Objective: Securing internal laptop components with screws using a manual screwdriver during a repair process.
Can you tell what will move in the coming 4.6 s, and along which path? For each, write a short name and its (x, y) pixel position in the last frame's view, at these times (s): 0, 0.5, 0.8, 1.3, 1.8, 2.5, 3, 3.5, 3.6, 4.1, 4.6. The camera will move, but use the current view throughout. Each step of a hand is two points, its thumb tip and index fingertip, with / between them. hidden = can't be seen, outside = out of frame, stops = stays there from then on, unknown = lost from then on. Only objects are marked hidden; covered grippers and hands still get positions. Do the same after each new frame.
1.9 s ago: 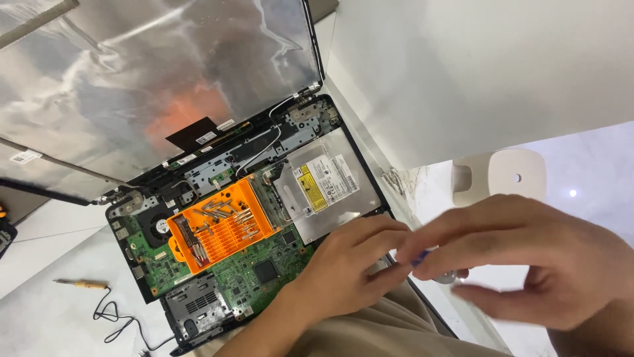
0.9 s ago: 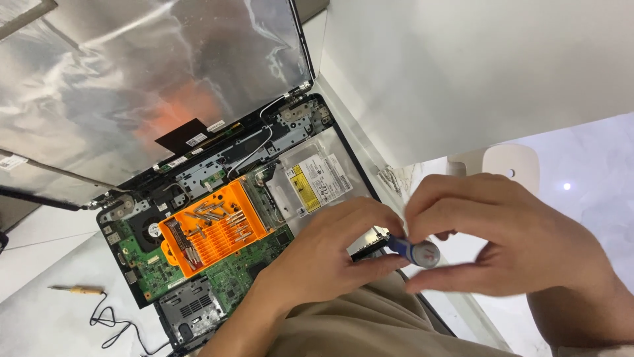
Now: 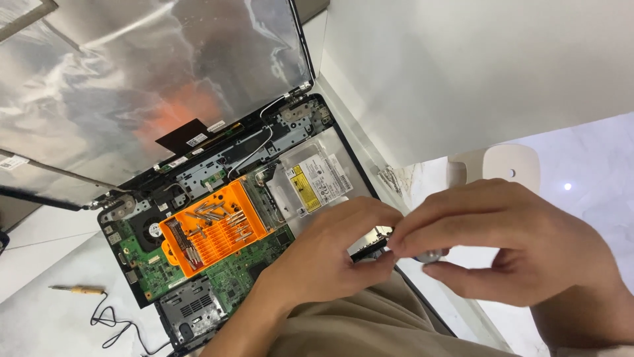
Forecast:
blue screwdriver with silver cap: (418, 252) (416, 256) (408, 249) (402, 252) (402, 257) (405, 255) (402, 251) (405, 253) (405, 252) (386, 246) hidden
left hand: (390, 259)/(402, 232) (386, 266)/(396, 241) (400, 265)/(403, 228) (399, 267)/(406, 231) (380, 265)/(396, 231) (363, 248)/(360, 221) (349, 247)/(359, 223) (352, 245)/(356, 227) (353, 245)/(357, 227) (350, 244)/(357, 225) (347, 243)/(354, 227)
right hand: (436, 271)/(405, 258) (429, 271)/(400, 262) (408, 281)/(406, 253) (413, 286)/(406, 252) (418, 272)/(397, 261) (402, 289)/(391, 254) (444, 273)/(399, 257) (427, 290)/(421, 259) (421, 285)/(424, 258) (404, 249)/(422, 250) (379, 217)/(412, 240)

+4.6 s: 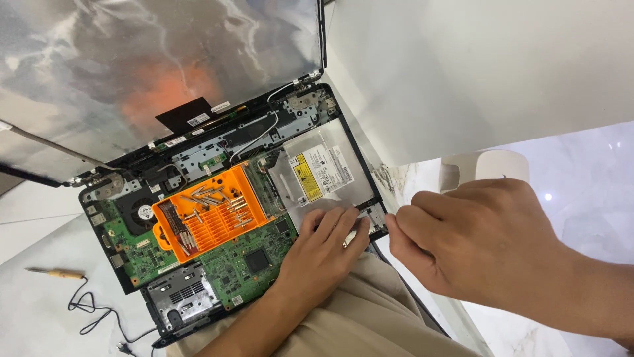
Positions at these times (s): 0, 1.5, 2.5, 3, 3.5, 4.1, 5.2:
blue screwdriver with silver cap: hidden (416, 248) (416, 259) (415, 242) (408, 248) (413, 245) (379, 157)
orange screwdriver bit case: (210, 213) (210, 213) (210, 213) (210, 213) (210, 213) (210, 213) (217, 225)
left hand: (354, 237)/(363, 221) (358, 240)/(367, 219) (357, 240)/(366, 223) (358, 239)/(365, 220) (357, 239)/(364, 221) (356, 247)/(363, 230) (253, 245)/(205, 191)
right hand: (398, 210)/(430, 234) (417, 280)/(396, 240) (450, 268)/(394, 250) (432, 259)/(396, 228) (401, 270)/(394, 234) (394, 247)/(408, 235) (358, 163)/(355, 135)

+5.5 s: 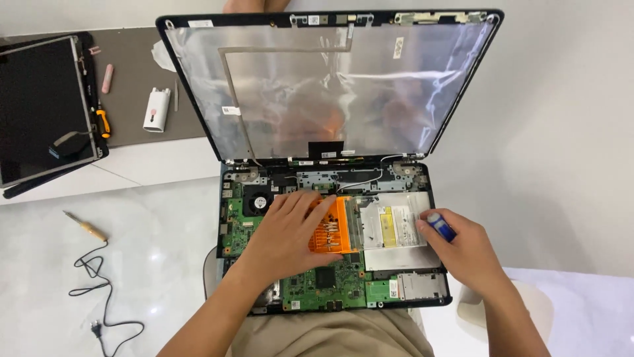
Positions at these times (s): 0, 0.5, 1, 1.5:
blue screwdriver with silver cap: (442, 228) (437, 218) (433, 217) (439, 215)
right hand: (421, 229)/(421, 223) (419, 223)/(420, 223) (417, 222)/(417, 217) (427, 222)/(428, 213)

